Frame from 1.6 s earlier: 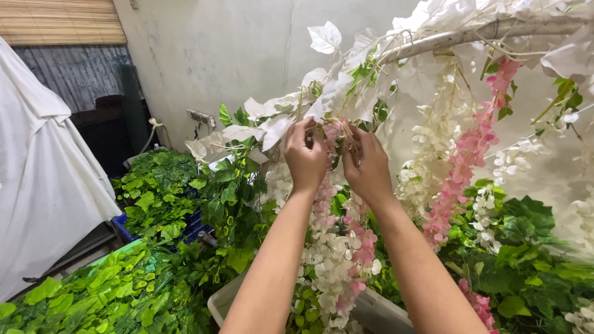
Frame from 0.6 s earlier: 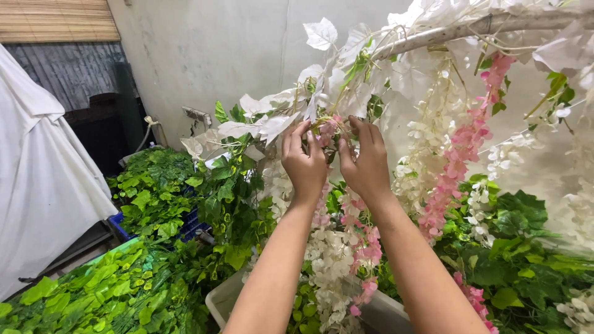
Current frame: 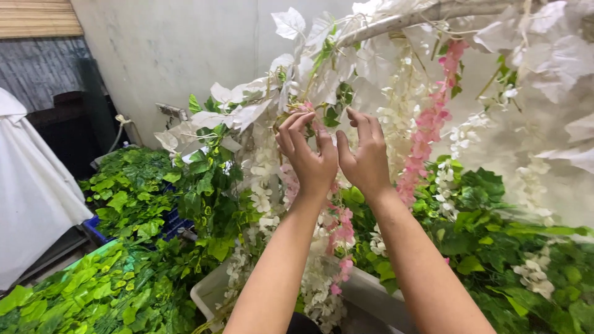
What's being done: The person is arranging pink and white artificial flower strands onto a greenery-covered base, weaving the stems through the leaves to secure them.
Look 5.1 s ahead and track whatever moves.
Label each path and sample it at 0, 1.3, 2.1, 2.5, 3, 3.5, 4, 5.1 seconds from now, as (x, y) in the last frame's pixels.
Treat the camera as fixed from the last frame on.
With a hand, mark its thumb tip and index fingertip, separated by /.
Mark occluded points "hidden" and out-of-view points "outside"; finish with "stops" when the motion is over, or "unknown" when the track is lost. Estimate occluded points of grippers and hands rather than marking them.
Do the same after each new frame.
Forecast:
bright pink wisteria strand: (446, 263) (446, 263) (446, 263) (471, 320) (463, 306) (480, 301) (487, 303) (486, 310)
left hand: (319, 126)/(313, 115) (448, 209)/(449, 201) (447, 245)/(445, 241) (445, 250)/(439, 251) (450, 258)/(450, 263) (471, 289)/(473, 286) (473, 283)/(474, 277) (457, 252)/(458, 246)
right hand: (340, 132)/(348, 109) (481, 213)/(489, 197) (455, 268)/(467, 266) (451, 283)/(452, 286) (449, 284)/(444, 284) (482, 257)/(479, 253) (482, 259)/(480, 258) (462, 266)/(463, 262)

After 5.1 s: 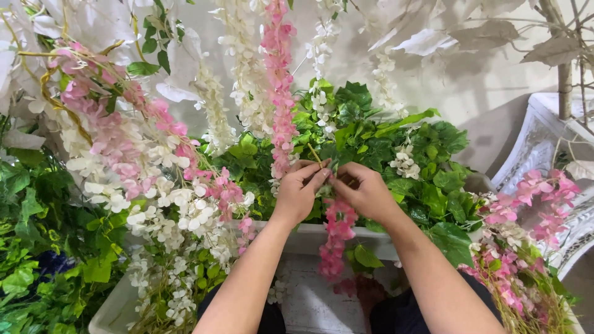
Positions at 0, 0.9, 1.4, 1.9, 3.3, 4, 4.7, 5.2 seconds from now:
bright pink wisteria strand: (338, 223) (337, 222) (336, 220) (333, 216) (327, 215) (333, 219) (326, 219) (322, 221)
left hand: (324, 171)/(326, 164) (308, 162)/(318, 158) (300, 159)/(307, 149) (316, 167)/(316, 163) (332, 171)/(333, 165) (332, 178)/(335, 169) stops
right hand: (333, 182)/(334, 178) (359, 161)/(366, 148) (328, 182)/(328, 167) (334, 175)/(335, 173) (343, 167)/(343, 164) (343, 165)/(336, 164) (344, 166)/(342, 163) (343, 172)/(342, 173)

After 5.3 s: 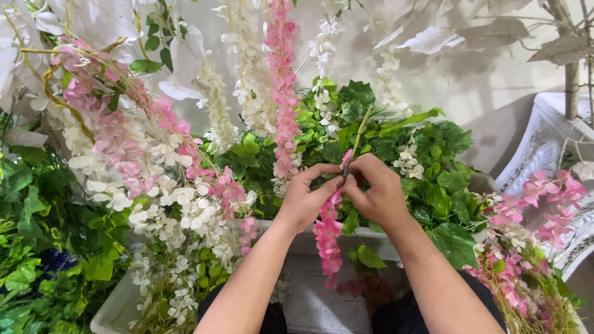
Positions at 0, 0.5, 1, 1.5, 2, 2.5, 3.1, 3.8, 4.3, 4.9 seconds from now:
bright pink wisteria strand: (328, 223) (318, 229) (319, 228) (307, 231) (300, 241) (297, 218) (294, 194) (290, 209) (299, 260) (322, 234)
left hand: (337, 176)/(341, 167) (342, 183)/(342, 165) (338, 174)/(339, 164) (332, 176)/(329, 182) (329, 172)/(319, 193) (335, 181)/(339, 185) (332, 192)/(335, 193) (336, 192)/(336, 188) (332, 191)/(325, 195) (336, 178)/(336, 180)
right hand: (349, 172)/(348, 175) (354, 168)/(355, 176) (349, 165)/(353, 185) (343, 169)/(343, 178) (337, 177)/(348, 175) (354, 160)/(351, 165) (363, 154)/(360, 164) (351, 161)/(349, 168) (388, 156)/(387, 159) (342, 156)/(339, 171)

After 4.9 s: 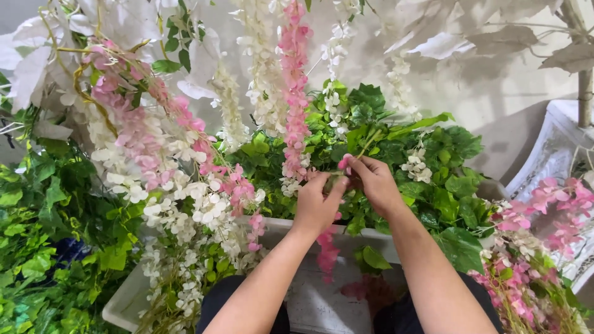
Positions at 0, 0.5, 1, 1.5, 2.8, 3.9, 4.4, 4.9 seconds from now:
bright pink wisteria strand: (328, 232) (335, 233) (371, 196) (349, 227) (349, 232) (346, 229) (344, 218) (337, 219)
left hand: (343, 178)/(343, 180) (347, 191)/(340, 195) (371, 241)/(358, 244) (347, 188)/(345, 187) (334, 174)/(339, 177) (329, 172)/(328, 170) (328, 171)/(329, 171) (328, 175)/(329, 178)
right hand: (350, 157)/(346, 172) (354, 158)/(352, 179) (409, 139)/(397, 152) (354, 160)/(353, 181) (344, 180)/(335, 163) (341, 172)/(335, 175) (334, 172)/(335, 164) (338, 179)/(335, 173)

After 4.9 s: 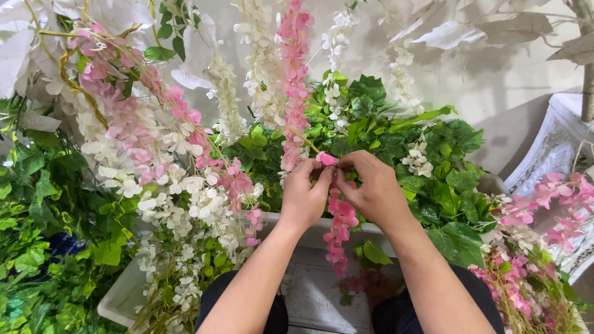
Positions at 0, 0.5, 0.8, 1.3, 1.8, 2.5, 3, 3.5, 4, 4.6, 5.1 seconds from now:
bright pink wisteria strand: (340, 215) (346, 219) (345, 223) (334, 217) (321, 240) (326, 227) (325, 227) (324, 230) (328, 225) (331, 227) (339, 221)
left hand: (330, 169)/(331, 173) (334, 173)/(337, 173) (339, 179)/(341, 177) (334, 172)/(336, 170) (332, 171)/(336, 174) (340, 172)/(344, 160) (346, 176)/(348, 164) (345, 172)/(343, 159) (341, 168)/(345, 168) (338, 173)/(343, 168) (325, 163)/(327, 157)
right hand: (340, 174)/(337, 167) (348, 161)/(341, 161) (357, 154)/(352, 156) (348, 156)/(351, 159) (416, 128)/(415, 130) (354, 158)/(348, 155) (359, 157)/(356, 157) (348, 163)/(351, 165) (348, 166)/(350, 169) (342, 176)/(348, 177) (338, 180)/(331, 175)

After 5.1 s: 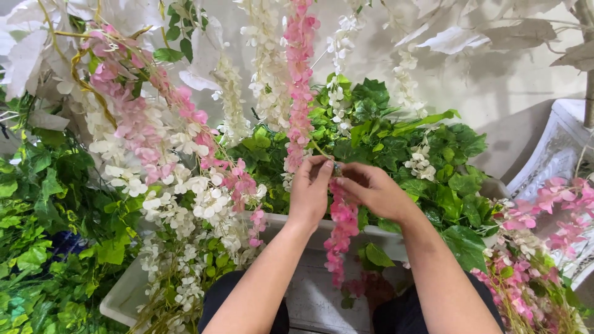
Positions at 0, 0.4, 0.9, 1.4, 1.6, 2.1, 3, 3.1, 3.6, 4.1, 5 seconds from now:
bright pink wisteria strand: (342, 223) (372, 232) (364, 231) (351, 220) (349, 226) (352, 222) (353, 220) (351, 220) (328, 207) (296, 203) (215, 103)
left hand: (329, 165)/(331, 160) (322, 158)/(307, 124) (337, 164)/(333, 157) (316, 157)/(315, 139) (312, 158)/(312, 142) (316, 162)/(318, 134) (326, 161)/(322, 157) (322, 158)/(321, 154) (279, 141)/(279, 141) (261, 135)/(262, 135) (63, 46)/(62, 52)
right hand: (342, 182)/(334, 178) (343, 174)/(340, 172) (337, 172)/(349, 147) (336, 167)/(336, 162) (329, 178)/(323, 177) (341, 163)/(334, 164) (341, 165)/(339, 166) (338, 164)/(336, 164) (315, 147)/(307, 152) (281, 135)/(278, 144) (166, 45)/(163, 31)

